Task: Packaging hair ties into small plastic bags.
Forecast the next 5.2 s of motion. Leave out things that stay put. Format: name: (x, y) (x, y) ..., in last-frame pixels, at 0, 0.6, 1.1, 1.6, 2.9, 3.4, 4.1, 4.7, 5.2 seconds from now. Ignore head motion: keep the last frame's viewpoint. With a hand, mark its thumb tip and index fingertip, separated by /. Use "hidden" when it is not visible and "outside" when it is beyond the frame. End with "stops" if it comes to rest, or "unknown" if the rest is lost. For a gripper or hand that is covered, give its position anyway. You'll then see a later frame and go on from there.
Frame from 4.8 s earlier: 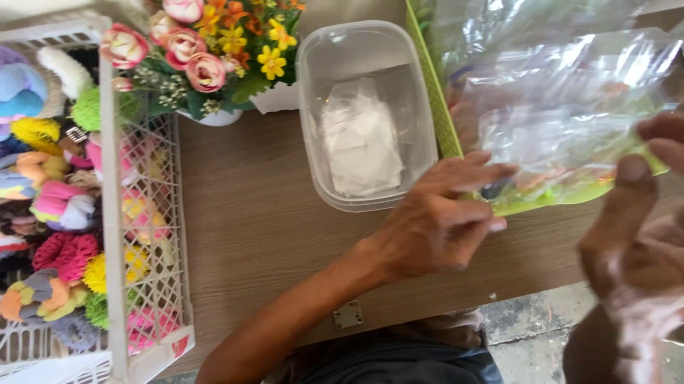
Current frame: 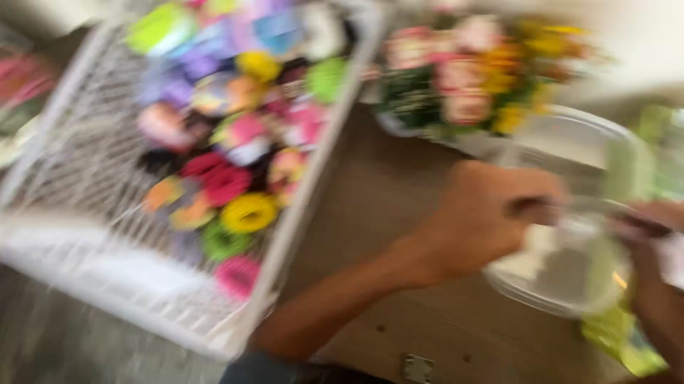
small clear plastic bag: (580, 224) (591, 233) (577, 236) (578, 241) (113, 239) (48, 237) (38, 248) (29, 248) (41, 252)
orange, yellow and grey braided scrunchie: (177, 203) (177, 203) (177, 203) (177, 203) (177, 203) (177, 209) (113, 223) stops
left hand: (544, 215)/(554, 215) (566, 225)/(568, 216) (546, 227)/(583, 200) (513, 228)/(578, 198) (151, 227)/(121, 200) (68, 223)/(42, 212) (62, 227)/(32, 219) (59, 228)/(30, 222) (76, 230)/(37, 217)
right hand: (618, 243)/(622, 236) (598, 244)/(614, 229) (600, 253)/(588, 219) (600, 271)/(573, 239) (206, 206)/(210, 182) (182, 209)/(191, 196) (228, 173)/(231, 170) (240, 175)/(239, 173) (153, 207)/(153, 206)

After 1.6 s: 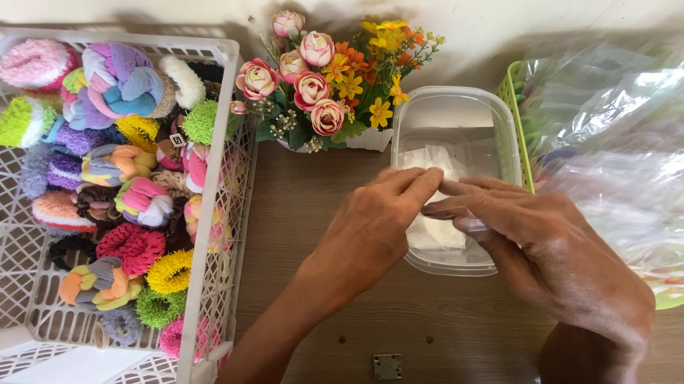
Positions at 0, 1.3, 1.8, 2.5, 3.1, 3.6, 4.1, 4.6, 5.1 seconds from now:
small clear plastic bag: (449, 208) outside outside outside outside outside outside outside outside
orange, yellow and grey braided scrunchie: (99, 285) (99, 285) (110, 289) (51, 323) stops
left hand: (402, 212)/(439, 170) (25, 342)/outside outside outside outside outside (108, 346)/outside (203, 320)/(33, 296) (297, 337)/(222, 222)
right hand: (471, 229)/(439, 210) (85, 299)/(86, 271) (103, 294)/(111, 277) (144, 240)/(147, 236) (158, 237)/(156, 236) (53, 309)/(53, 308) outside (111, 355)/(72, 361) (275, 321)/(273, 319)

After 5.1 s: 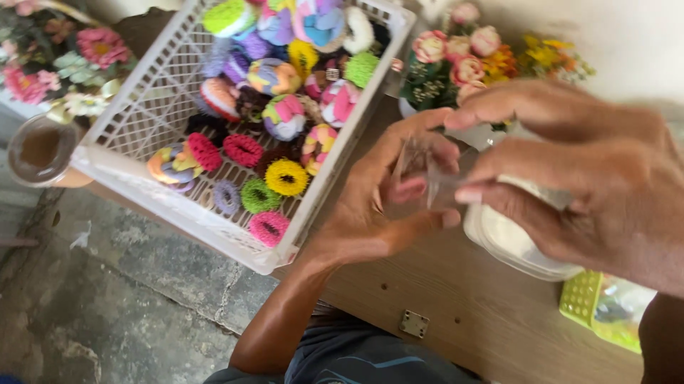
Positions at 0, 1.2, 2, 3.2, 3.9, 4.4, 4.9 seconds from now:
small clear plastic bag: (425, 173) outside outside outside outside stops
thin pink hair tie: (407, 189) outside outside outside outside stops
small clear plastic bag: hidden hidden hidden hidden hidden (557, 207) (583, 210)
left hand: (453, 224)/(446, 113) outside (609, 346)/(627, 344) (682, 345)/outside (568, 188)/(566, 175) (565, 182)/(563, 150) (559, 193)/(562, 191)
right hand: (466, 193)/(470, 189) outside outside outside (530, 231)/(555, 195) (576, 203)/(583, 200) (616, 204)/(667, 154)

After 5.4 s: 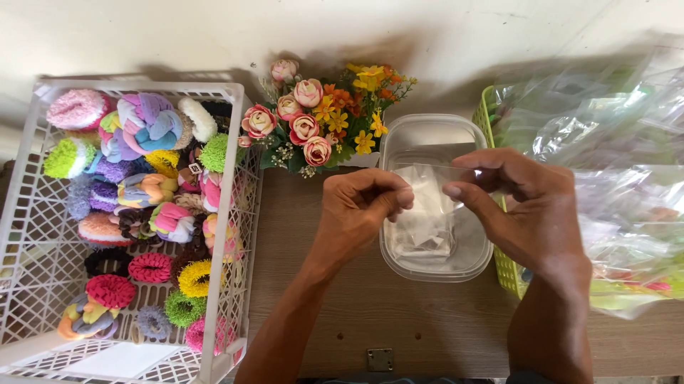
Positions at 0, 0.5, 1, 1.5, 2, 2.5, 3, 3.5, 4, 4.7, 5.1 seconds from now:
small clear plastic bag: (433, 195) (435, 189) (434, 185) (436, 195) (437, 180) (433, 179) (416, 163) (436, 190) (404, 220) (377, 235) (370, 242)
left hand: (407, 196)/(409, 192) (398, 195)/(401, 185) (391, 187)/(391, 175) (464, 225)/(436, 169) (436, 199)/(435, 160) (417, 186)/(414, 160) (425, 185)/(431, 166) (462, 248)/(452, 150) (393, 248)/(416, 170) (401, 270)/(414, 202) (389, 276)/(401, 201)
right hand: (452, 187)/(460, 164) (471, 173)/(477, 164) (471, 170)/(479, 165) (457, 172)/(477, 172) (445, 185)/(464, 171) (448, 185)/(472, 178) (459, 182)/(443, 158) (454, 207)/(441, 177) (419, 255)/(401, 217) (406, 259)/(409, 251) (401, 256)/(392, 242)

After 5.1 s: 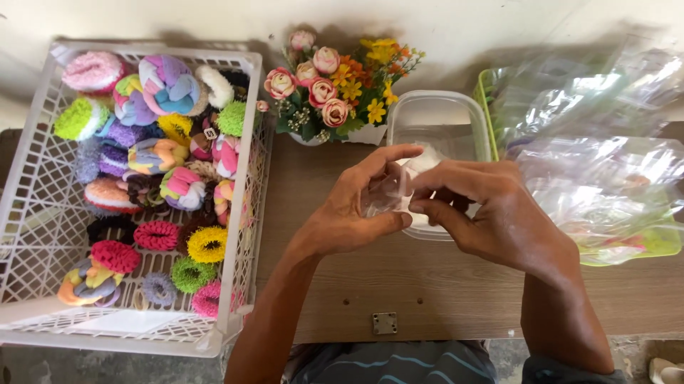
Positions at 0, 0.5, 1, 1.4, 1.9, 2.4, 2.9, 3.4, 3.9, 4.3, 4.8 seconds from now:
small clear plastic bag: (390, 192) (370, 198) (313, 205) (186, 250) outside outside outside outside (75, 346) (214, 251) (341, 185)
thin cream hair tie: hidden hidden hidden hidden (164, 311) hidden hidden hidden (90, 272) (257, 144) (360, 152)
left hand: (407, 225)/(420, 153) (385, 230)/(397, 159) (345, 244)/(338, 185) (189, 267)/(188, 235) outside outside outside outside (124, 350)/(86, 324) (247, 262)/(222, 235) (378, 202)/(356, 170)
right hand: (419, 204)/(412, 188) (394, 220)/(388, 215) (370, 213)/(355, 221) (234, 219)/(229, 212) (70, 325)/(73, 332) (111, 339)/(127, 337) (119, 335)/(101, 341) (132, 336)/(98, 340) (84, 264)/(80, 259) (244, 128)/(222, 136) (365, 143)/(336, 136)

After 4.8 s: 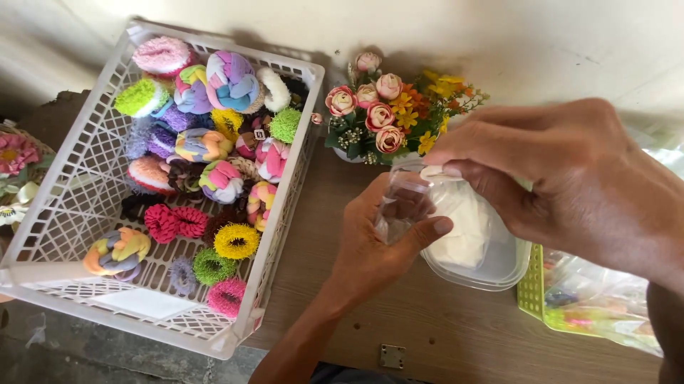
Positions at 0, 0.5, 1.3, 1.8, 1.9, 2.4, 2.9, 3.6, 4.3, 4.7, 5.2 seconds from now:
small clear plastic bag: (408, 201) (409, 198) (425, 185) (420, 188) (420, 186) (420, 193) (422, 201) (421, 200) (438, 195) (445, 200) (454, 202)
thin cream hair tie: (438, 173) (423, 184) (426, 211) (430, 220) (431, 221) (432, 224) (434, 222) (431, 220) (441, 214) (442, 224) (443, 218)
left hand: (445, 224)/(426, 189) (448, 227)/(436, 188) (439, 206)/(438, 172) (432, 198)/(446, 188) (429, 196)/(444, 186) (428, 197)/(445, 198) (439, 205)/(447, 190) (434, 197)/(446, 192) (439, 204)/(445, 194) (442, 210)/(445, 199) (432, 210)/(436, 198)
right hand: (457, 166)/(434, 154) (438, 171)/(415, 154) (455, 153)/(449, 143) (459, 180)/(456, 174) (460, 170)/(463, 161) (450, 190)/(445, 177) (447, 199)/(447, 176) (450, 198)/(450, 183) (471, 185)/(482, 178) (474, 187)/(481, 177) (490, 186)/(492, 180)

